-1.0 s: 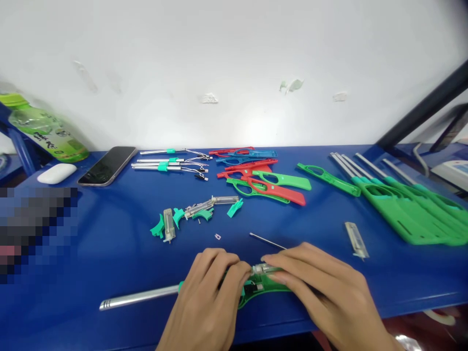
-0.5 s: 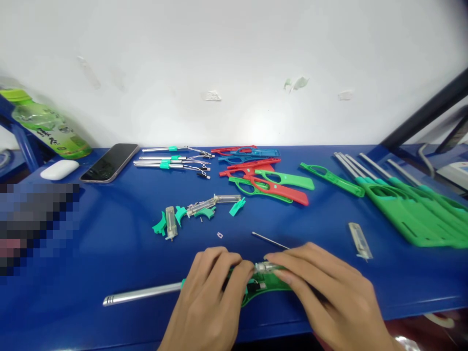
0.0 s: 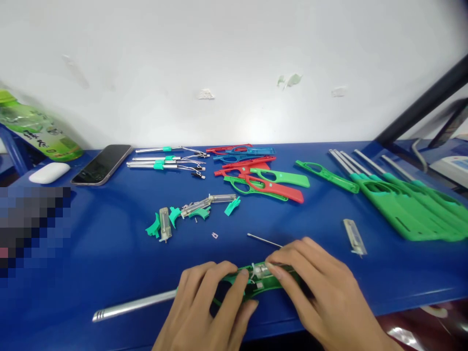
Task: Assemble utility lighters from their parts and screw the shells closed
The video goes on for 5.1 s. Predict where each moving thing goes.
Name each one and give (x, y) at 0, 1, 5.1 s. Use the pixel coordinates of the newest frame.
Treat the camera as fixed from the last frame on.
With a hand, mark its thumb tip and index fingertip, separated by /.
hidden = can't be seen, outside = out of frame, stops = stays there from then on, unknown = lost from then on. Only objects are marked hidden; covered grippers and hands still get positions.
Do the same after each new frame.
green utility lighter with metal nozzle: (241, 285) (240, 285) (221, 292)
green lighter shell cover: (284, 177) (284, 177) (248, 285)
left hand: (237, 295)/(246, 271) (226, 309)/(242, 299) (191, 296)/(211, 278)
right hand: (275, 265)/(269, 271) (280, 264)/(266, 263) (295, 288)/(258, 279)

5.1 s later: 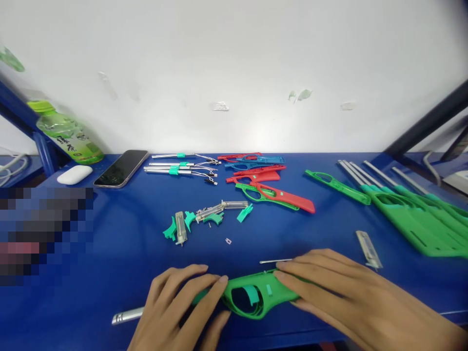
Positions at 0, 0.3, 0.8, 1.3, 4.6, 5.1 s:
green utility lighter with metal nozzle: (238, 296) (235, 298) (234, 297) (233, 297) (230, 306) (232, 306)
green lighter shell cover: (263, 292) (260, 292) (259, 291) (259, 291) (257, 302) (254, 303)
left hand: (208, 299)/(228, 282) (199, 298)/(222, 279) stops
right hand: (311, 297)/(273, 285) (306, 295)/(269, 282) (302, 302)/(268, 282) (317, 300)/(272, 283) (284, 308)/(265, 284) (298, 300)/(268, 281)

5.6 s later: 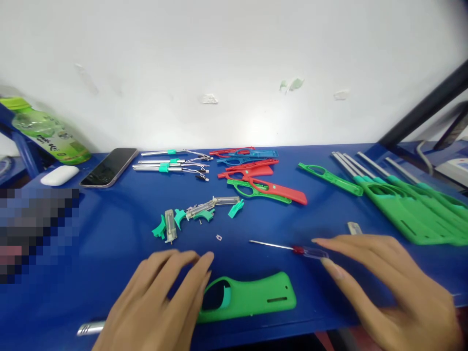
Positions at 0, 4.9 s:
green lighter shell cover: (241, 297) (252, 293)
screwdriver with red and purple handle: (298, 251) (344, 267)
left hand: (191, 280)/(213, 254) (271, 285)/(295, 268)
right hand: (327, 264)/(316, 250) (336, 282)/(332, 266)

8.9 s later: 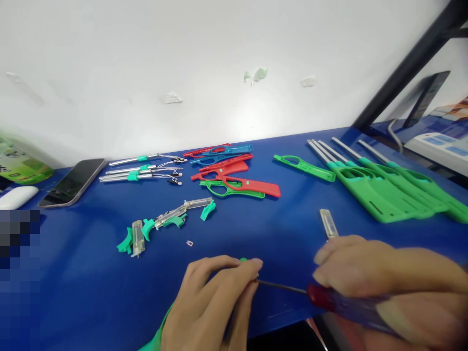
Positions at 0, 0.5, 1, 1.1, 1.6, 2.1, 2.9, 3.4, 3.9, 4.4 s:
green utility lighter with metal nozzle: hidden (169, 319) (179, 317) (177, 318) (168, 299) (169, 294) (172, 290) stops
green lighter shell cover: hidden (220, 291) (217, 288) (215, 289) (212, 279) (216, 274) stops
screwdriver with red and purple handle: hidden hidden (268, 275) (262, 275) (245, 267) (241, 271) (252, 281) (253, 268) (250, 265) (248, 272)

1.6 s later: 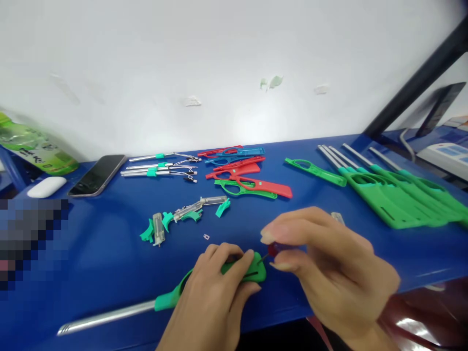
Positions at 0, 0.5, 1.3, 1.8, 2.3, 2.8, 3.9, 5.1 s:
green utility lighter with metal nozzle: (187, 285) (189, 281) (190, 277) (190, 277) (191, 277) (190, 278) (190, 275) (189, 279)
screwdriver with red and purple handle: (273, 251) (272, 245) (277, 239) (278, 233) (276, 235) (274, 239) (273, 235) (269, 233)
left hand: (242, 276)/(256, 255) (247, 271)/(257, 253) (250, 270)/(258, 249) (249, 273)/(257, 249) stops
right hand: (269, 245)/(263, 245) (263, 252)/(256, 231) (283, 245)/(263, 235) (284, 235)/(281, 223) (270, 246)/(276, 232) (271, 252)/(261, 236) (278, 252)/(267, 226) (274, 244)/(255, 221)

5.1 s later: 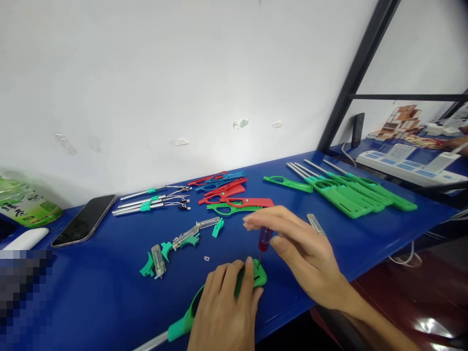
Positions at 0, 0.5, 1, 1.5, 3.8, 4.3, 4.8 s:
green utility lighter with metal nozzle: (196, 304) (196, 303) (195, 305) (195, 305) (294, 185) (316, 200) (321, 198)
green lighter shell cover: (237, 282) (237, 281) (237, 282) (237, 282) (306, 193) (328, 208) (334, 206)
screwdriver with red and purple handle: (263, 244) (263, 249) (265, 251) (267, 250) (273, 239) stops
right hand: (263, 241)/(245, 223) (263, 243)/(239, 236) (266, 246)/(246, 241) (266, 246)/(250, 234) (294, 193)/(294, 187) (321, 205)/(325, 196) (268, 216)/(260, 212)

